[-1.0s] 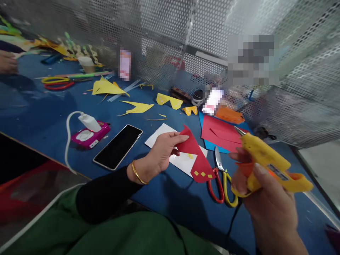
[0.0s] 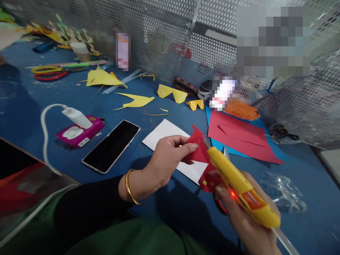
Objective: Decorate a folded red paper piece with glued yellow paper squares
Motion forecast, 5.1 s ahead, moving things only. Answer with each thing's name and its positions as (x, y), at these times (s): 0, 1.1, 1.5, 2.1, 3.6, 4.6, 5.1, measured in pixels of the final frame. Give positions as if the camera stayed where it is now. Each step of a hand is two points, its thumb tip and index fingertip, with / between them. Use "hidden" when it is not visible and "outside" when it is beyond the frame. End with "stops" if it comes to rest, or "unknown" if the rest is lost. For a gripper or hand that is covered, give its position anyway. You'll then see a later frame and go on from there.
right hand: (215, 182)/(216, 177) (213, 181)/(217, 182) (213, 181)/(217, 182) (215, 181)/(219, 182) (211, 182)/(220, 187) (210, 183)/(219, 190) (212, 182)/(221, 187)

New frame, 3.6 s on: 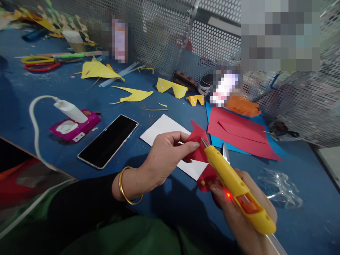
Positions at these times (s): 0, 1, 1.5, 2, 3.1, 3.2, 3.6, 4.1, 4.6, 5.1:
red paper glasses-shaped cutout: (201, 151) (200, 150) (202, 151) (205, 156) (202, 149) (202, 150) (201, 146) (187, 119) (191, 126) (193, 129)
yellow hot glue gun: (236, 187) (236, 188) (240, 187) (287, 172) hidden hidden (293, 181) (316, 202) stops
left hand: (205, 144)/(199, 148) (204, 143)/(198, 147) (205, 143)/(199, 147) (202, 143)/(196, 147) (194, 132)/(188, 131) (195, 132)/(188, 132) (195, 131)/(187, 130) (171, 108)/(165, 108) (178, 114)/(171, 115) (181, 117)/(174, 118)
right hand: (209, 179)/(218, 183) (208, 180)/(217, 187) (210, 179)/(219, 183) (266, 167)/(248, 163) unknown

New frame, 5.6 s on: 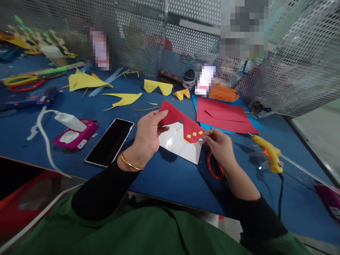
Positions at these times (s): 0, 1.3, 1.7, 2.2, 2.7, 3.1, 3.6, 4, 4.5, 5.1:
red paper glasses-shaped cutout: (182, 120) (190, 133) (192, 134) (193, 135) (194, 136) (194, 137) (194, 137) (194, 137) (195, 140) (193, 140)
small yellow paper square: (202, 140) (218, 131) (218, 132) (217, 134) (221, 132) (220, 131) (221, 132) (219, 132) (210, 131) (194, 128)
left hand: (170, 111)/(166, 112) (182, 121)/(178, 122) (183, 122)/(180, 124) (184, 123)/(180, 124) (186, 123)/(182, 125) (186, 124)/(182, 126) (186, 125)/(182, 127) (187, 126)/(183, 127) (192, 131)/(188, 133) (192, 132)/(191, 132)
right hand: (203, 136)/(203, 137) (217, 132)/(217, 132) (219, 131)/(216, 133) (217, 132)/(215, 133) (221, 130)/(219, 133) (221, 132)/(220, 130) (222, 132)/(221, 131) (221, 132)/(219, 132) (212, 132)/(210, 130) (199, 130)/(196, 131)

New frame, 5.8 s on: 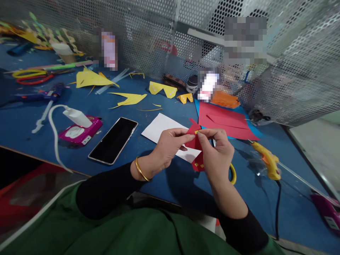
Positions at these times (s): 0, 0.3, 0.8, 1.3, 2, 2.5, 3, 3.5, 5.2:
red paper glasses-shaped cutout: (195, 144) (196, 144) (197, 144) (196, 148) (198, 150) (199, 150) (199, 140) (198, 136) (203, 127)
small yellow paper square: (197, 132) (197, 132) (197, 132) (195, 134) (197, 134) (198, 135) (190, 123) (185, 119) (184, 120)
left hand: (198, 136)/(196, 135) (198, 136)/(197, 136) (200, 136)/(197, 136) (199, 135)/(194, 137) (199, 136)/(197, 139) (200, 137)/(198, 139) (190, 130)/(188, 131) (187, 126)/(181, 128) (189, 129)/(188, 131)
right hand: (201, 133)/(199, 134) (202, 134)/(200, 135) (200, 133)/(207, 127) (198, 135)/(203, 129) (199, 135)/(204, 129) (200, 136)/(205, 129) (246, 134)/(250, 130) (269, 163)/(268, 173) (236, 163)/(236, 158)

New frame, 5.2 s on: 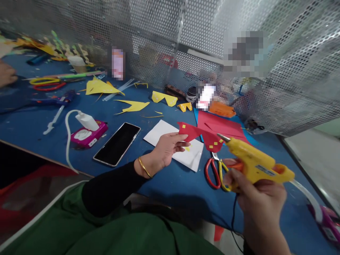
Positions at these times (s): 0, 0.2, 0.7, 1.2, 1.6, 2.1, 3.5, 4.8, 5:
red paper glasses-shaped cutout: (201, 133) (193, 132) (197, 131) (197, 132) (197, 132) (198, 132) (198, 132) (195, 132) (199, 133)
yellow hot glue gun: (255, 162) (220, 151) (211, 151) (210, 151) (210, 151) (210, 151) (210, 151) (225, 150) (227, 150)
right hand: (230, 166)/(230, 162) (206, 157)/(205, 155) (205, 160)/(205, 152) (203, 160)/(204, 153) (202, 160)/(204, 154) (203, 160)/(204, 154) (201, 161)/(205, 149) unknown

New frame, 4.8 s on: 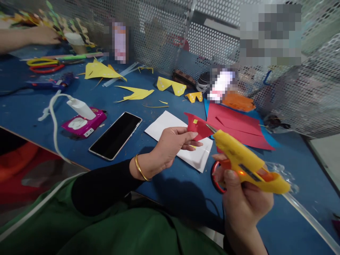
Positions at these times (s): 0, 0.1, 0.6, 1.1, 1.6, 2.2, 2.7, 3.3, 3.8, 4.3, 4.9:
red paper glasses-shaped cutout: (205, 127) (211, 130) (212, 130) (211, 130) (211, 128) (204, 118) (204, 118) (204, 120) (203, 121) (205, 128) (204, 129)
yellow hot glue gun: (250, 157) (253, 157) (307, 166) (291, 171) (288, 171) (289, 177) stops
small yellow paper square: (195, 121) (195, 121) (194, 119) (192, 119) (191, 117) (183, 109) (183, 109) (184, 111) (184, 112) (196, 120) (200, 125)
small yellow paper square: hidden hidden (194, 146) (194, 146) (194, 146) (194, 146) (194, 146) (195, 146) (201, 149) (207, 143) (202, 136)
left hand: (199, 133)/(200, 135) (199, 133)/(200, 135) (198, 131)/(196, 133) (196, 130)/(195, 131) (195, 129)/(194, 130) (189, 119)/(188, 121) (188, 120)/(188, 122) (189, 122)/(189, 123) (189, 123)/(189, 124) (198, 131)/(199, 134) (202, 136)/(203, 139)

